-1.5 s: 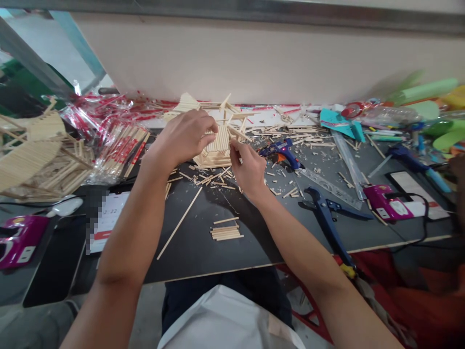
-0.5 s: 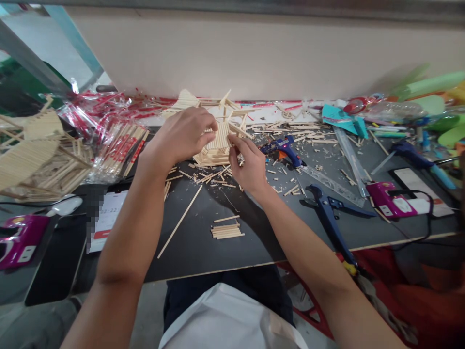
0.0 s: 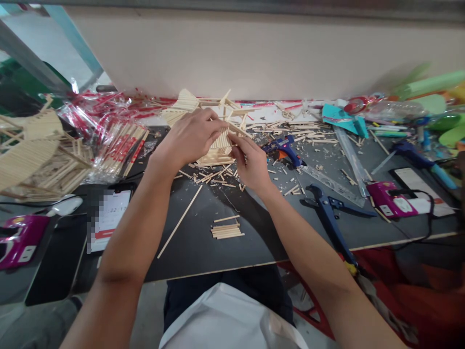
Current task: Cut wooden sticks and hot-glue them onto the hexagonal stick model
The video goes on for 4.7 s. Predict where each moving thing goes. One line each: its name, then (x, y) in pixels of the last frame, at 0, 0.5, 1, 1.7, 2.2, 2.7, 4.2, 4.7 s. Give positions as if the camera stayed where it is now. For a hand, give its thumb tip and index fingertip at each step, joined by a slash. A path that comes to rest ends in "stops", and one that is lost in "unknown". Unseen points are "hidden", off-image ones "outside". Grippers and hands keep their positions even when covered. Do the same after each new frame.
left hand: (220, 132)/(228, 129) (221, 131)/(229, 132) (221, 130)/(228, 130) (220, 131)/(229, 127) (220, 132)/(228, 124) (221, 131)/(227, 128) (173, 129)/(170, 125) (185, 136)/(186, 135)
right hand: (236, 148)/(224, 137) (236, 146)/(224, 136) (235, 146)/(224, 135) (234, 147)/(225, 136) (234, 146)/(223, 137) (233, 147)/(224, 137) (254, 144)/(247, 140) (262, 142)/(254, 137)

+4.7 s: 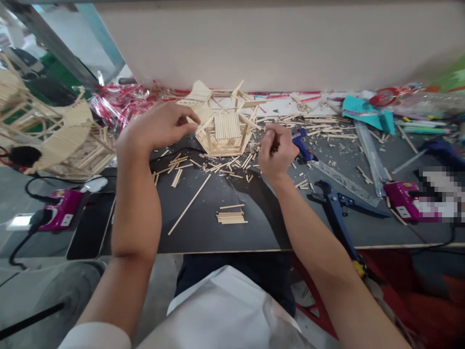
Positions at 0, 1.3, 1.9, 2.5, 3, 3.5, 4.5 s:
left hand: (196, 127)/(198, 126) (218, 140)/(229, 119) (215, 135)/(230, 114) (224, 133)/(233, 117) (230, 143)/(235, 124) (197, 117)/(199, 126) (169, 121)/(165, 130)
right hand: (270, 134)/(264, 129) (262, 138)/(261, 139) (258, 139)/(256, 140) (250, 145)/(248, 146) (242, 224)/(231, 198) (255, 188)/(235, 193) (188, 197)/(195, 196)

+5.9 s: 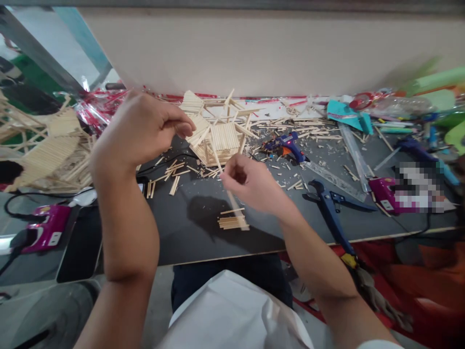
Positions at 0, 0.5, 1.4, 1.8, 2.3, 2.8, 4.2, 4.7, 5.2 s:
long wooden stick: (230, 193) (210, 213) (205, 203) (259, 169) (251, 169) (248, 164) (249, 166) (246, 161) (248, 161)
left hand: (183, 123)/(192, 133) (206, 141)/(207, 142) (201, 127)/(185, 137) (207, 125)/(199, 131) (225, 119)/(221, 124) (234, 121)/(233, 122) (244, 149)/(251, 154) (242, 148)/(251, 148) (242, 147)/(250, 146)
right hand: (222, 175)/(229, 178) (204, 208)/(208, 196) (199, 201)/(206, 206) (251, 144)/(258, 152) (242, 141)/(246, 150) (241, 136)/(246, 146) (248, 140)/(255, 145) (238, 124)/(234, 125) (237, 122)/(235, 125)

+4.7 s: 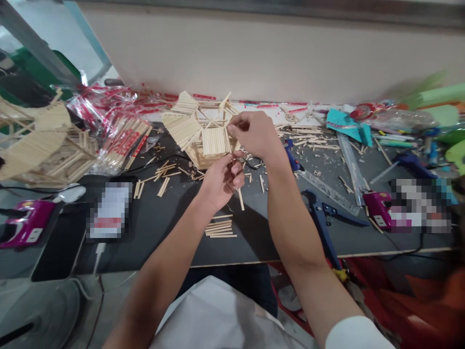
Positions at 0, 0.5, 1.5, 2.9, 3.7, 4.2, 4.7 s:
left hand: (233, 155)/(241, 156) (233, 154)/(239, 154) (233, 155)/(233, 155) (236, 160)/(236, 161) (235, 160)/(232, 163) (234, 156)/(229, 161) (234, 155)/(229, 159)
right hand: (230, 130)/(227, 130) (230, 128)/(228, 131) (230, 127)/(232, 134) (227, 126)/(230, 131) (233, 118)/(237, 126) (228, 123)/(230, 129) (228, 124)/(230, 130)

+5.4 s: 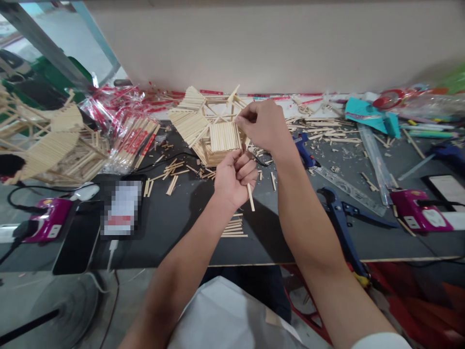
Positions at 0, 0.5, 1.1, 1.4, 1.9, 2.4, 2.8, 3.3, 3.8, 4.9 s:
long wooden stick: (245, 166) (244, 166) (248, 176) (252, 182) (236, 184) (232, 185) (227, 182) (229, 183) (232, 181) (236, 184)
blue-handled cutter: (339, 214) (339, 214) (339, 214) (339, 214) (339, 214) (339, 214) (339, 214) (343, 224) (330, 233) (249, 200)
left hand: (242, 151)/(241, 152) (241, 151)/(240, 152) (247, 159)/(246, 160) (252, 182)/(254, 187) (234, 187)/(229, 196) (230, 189)/(225, 197) (223, 184)/(223, 188) (220, 185)/(225, 187) (224, 183)/(223, 185) (226, 189)/(229, 188)
right hand: (236, 121)/(237, 125) (233, 121)/(237, 126) (245, 112)/(247, 118) (265, 139)/(261, 146) (243, 179)/(236, 185) (241, 181)/(234, 185) (245, 175)/(240, 176) (331, 236)/(359, 206) (342, 251)/(351, 270) (259, 213)/(246, 217)

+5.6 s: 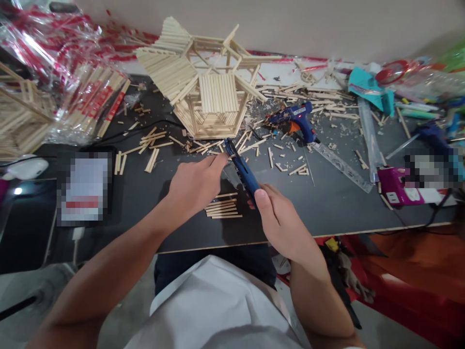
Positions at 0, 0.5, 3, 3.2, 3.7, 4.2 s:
long wooden stick: (228, 159) (225, 158) (189, 178) stops
blue-handled cutter: (245, 174) (241, 174) (285, 192) stops
blue hot glue gun: (297, 115) (297, 115) (335, 86) (364, 63) outside (285, 29)
short cut wooden stick piece: hidden hidden (207, 68) (208, 81) (203, 83) (204, 94)
left hand: (210, 170)/(221, 162) (210, 168)/(217, 165) (196, 68)/(203, 72) (201, 78)/(206, 84) (191, 75)/(205, 84) (193, 87)/(207, 90)
right hand: (255, 189)/(243, 200) (249, 184)/(248, 204) (321, 104)/(326, 103) (332, 94)/(343, 104) (319, 38)/(322, 29) (288, 62)/(288, 53)

